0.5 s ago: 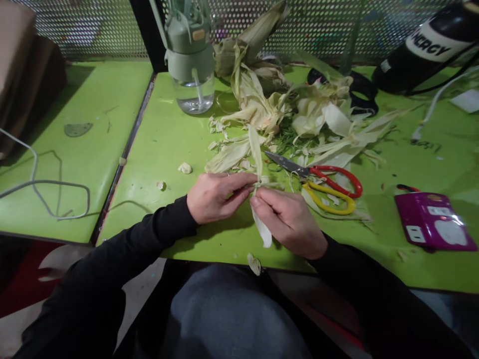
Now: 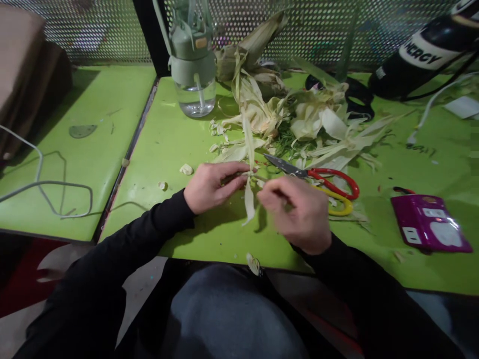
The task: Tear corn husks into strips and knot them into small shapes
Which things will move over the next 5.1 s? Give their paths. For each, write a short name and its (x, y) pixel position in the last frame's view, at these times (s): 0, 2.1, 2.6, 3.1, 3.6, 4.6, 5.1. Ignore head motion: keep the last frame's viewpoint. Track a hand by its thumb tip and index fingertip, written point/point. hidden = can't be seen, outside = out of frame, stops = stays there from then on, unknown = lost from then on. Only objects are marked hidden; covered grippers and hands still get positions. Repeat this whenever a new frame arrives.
knotted corn husk strips: (251, 175) (241, 167) (237, 166) (248, 178) (247, 178) (249, 179) (254, 175)
left hand: (248, 180)/(254, 175) (241, 167)/(241, 167) (240, 163)/(240, 164) (251, 178)/(251, 175) (255, 183)/(250, 173) (255, 189)/(251, 189) (250, 174)/(253, 181)
right hand: (257, 188)/(264, 200) (288, 178)/(265, 175) (238, 201)/(227, 201) (267, 171)/(269, 173) (264, 165)/(260, 180) (255, 179)/(255, 181) (261, 173)/(265, 183)

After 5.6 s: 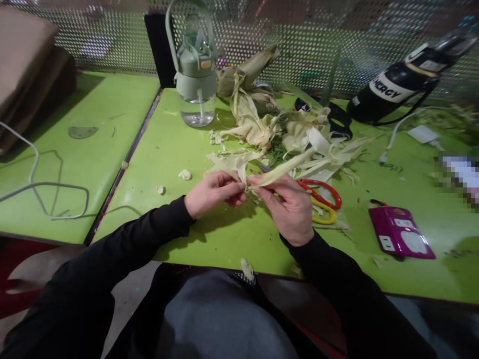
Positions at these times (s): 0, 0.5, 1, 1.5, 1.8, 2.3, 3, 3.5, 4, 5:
knotted corn husk strips: (247, 184) (243, 192) (247, 190) (249, 194) (247, 197) (247, 198) (249, 198) (248, 197) (248, 198) (250, 187)
left hand: (247, 187)/(246, 192) (249, 202)/(245, 202) (255, 196)/(248, 209) (254, 201)/(249, 211) (253, 204)/(250, 212) (246, 198)/(247, 206) (247, 199)/(255, 199) (246, 199)/(253, 203) (245, 201)/(250, 198) (247, 191)/(251, 180)
right hand: (253, 188)/(247, 183) (247, 192)/(241, 189) (247, 192)/(243, 186) (250, 193)/(244, 187) (252, 190)/(242, 190) (252, 194)/(250, 195) (255, 194)/(253, 198) (254, 196)/(252, 200) (253, 196)/(254, 198) (249, 195)/(257, 196)

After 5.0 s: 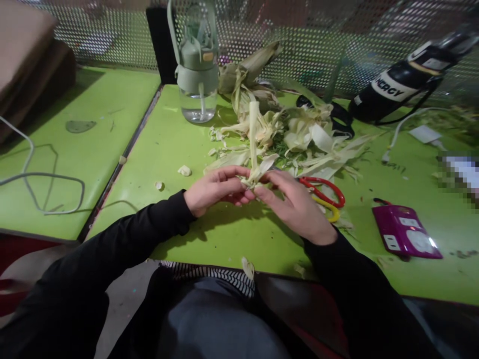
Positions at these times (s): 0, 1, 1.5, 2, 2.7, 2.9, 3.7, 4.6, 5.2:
knotted corn husk strips: (251, 182) (264, 188) (253, 188) (251, 187) (254, 189) (252, 187) (247, 190) (262, 206) (256, 193)
left hand: (248, 186)/(253, 175) (241, 203)/(247, 188) (254, 195)/(264, 182) (264, 198)/(257, 191) (252, 193)/(247, 199) (254, 192)/(248, 199) (251, 198)/(248, 189) (268, 213)/(261, 217) (254, 196)/(250, 191)
right hand: (251, 189)/(259, 192) (261, 192)/(262, 185) (256, 180)/(236, 175) (259, 178)/(254, 179) (260, 179)/(261, 189) (268, 172)/(268, 180) (257, 196)/(258, 201) (263, 179)/(264, 189) (256, 187)/(261, 196)

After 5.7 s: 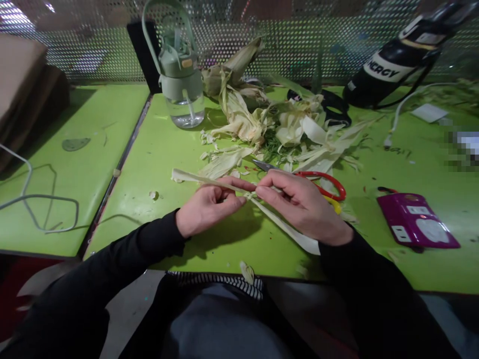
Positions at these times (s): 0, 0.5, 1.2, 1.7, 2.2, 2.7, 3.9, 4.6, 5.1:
knotted corn husk strips: (250, 195) (246, 200) (242, 186) (244, 187) (246, 186) (239, 185) (250, 212) (240, 185) (244, 189)
left hand: (254, 199)/(253, 192) (249, 208)/(246, 205) (240, 183)/(243, 181) (245, 186)/(237, 191) (254, 188)/(233, 194) (244, 189)/(243, 188) (260, 215)/(258, 219) (246, 188)/(244, 185) (250, 195)/(241, 197)
right hand: (257, 186)/(263, 199) (251, 190)/(259, 202) (242, 187)/(244, 194) (247, 190)/(249, 191) (245, 189)/(249, 194) (250, 177)/(248, 183) (241, 189)/(248, 195) (246, 189)/(252, 190) (247, 196)/(252, 203)

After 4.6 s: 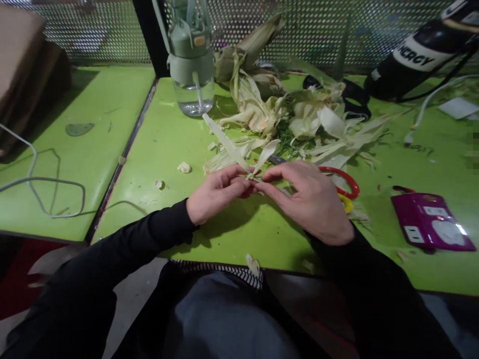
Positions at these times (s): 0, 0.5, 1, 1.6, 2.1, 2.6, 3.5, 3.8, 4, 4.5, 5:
knotted corn husk strips: (251, 177) (255, 182) (253, 184) (257, 190) (255, 178) (253, 183) (252, 175) (252, 177) (249, 175) (254, 189) (243, 162)
left hand: (258, 182)/(255, 178) (263, 189)/(251, 190) (256, 191)/(253, 191) (263, 193)/(259, 197) (250, 181)/(259, 180) (257, 190)/(250, 183) (257, 174)/(262, 176) (257, 176)/(258, 174) (247, 178)/(255, 174) (260, 191)/(260, 194) (238, 165)/(248, 158)
right hand: (258, 182)/(263, 184) (258, 189)/(263, 197) (257, 183)/(261, 186) (256, 179)/(262, 187) (261, 174)/(265, 181) (255, 188)/(260, 199) (244, 194)/(245, 204) (241, 198)/(244, 209) (269, 172)/(268, 182) (254, 177)/(261, 185) (269, 171)/(270, 160)

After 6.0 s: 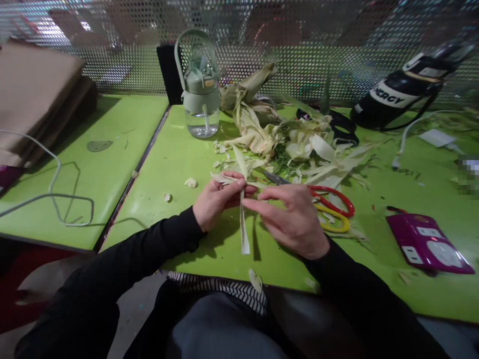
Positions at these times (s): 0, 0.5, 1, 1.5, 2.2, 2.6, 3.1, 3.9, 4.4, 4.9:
knotted corn husk strips: (244, 185) (248, 185) (253, 194) (247, 195) (254, 195) (255, 198) (248, 197) (253, 205) stops
left hand: (246, 179)/(245, 178) (250, 183)/(251, 178) (260, 201)/(253, 193) (249, 198)/(246, 192) (255, 198)/(255, 202) (254, 200)/(253, 206) (255, 210)/(250, 206) (264, 208)/(255, 217) (256, 200)/(254, 210) (252, 204)/(253, 209)
right hand: (261, 201)/(242, 199) (254, 203)/(247, 200) (259, 191)/(259, 194) (252, 201)/(248, 200) (256, 194)/(261, 198) (258, 189)/(256, 190) (251, 201)/(246, 199) (253, 199)/(250, 198) (260, 203)/(241, 193) (266, 206)/(257, 211)

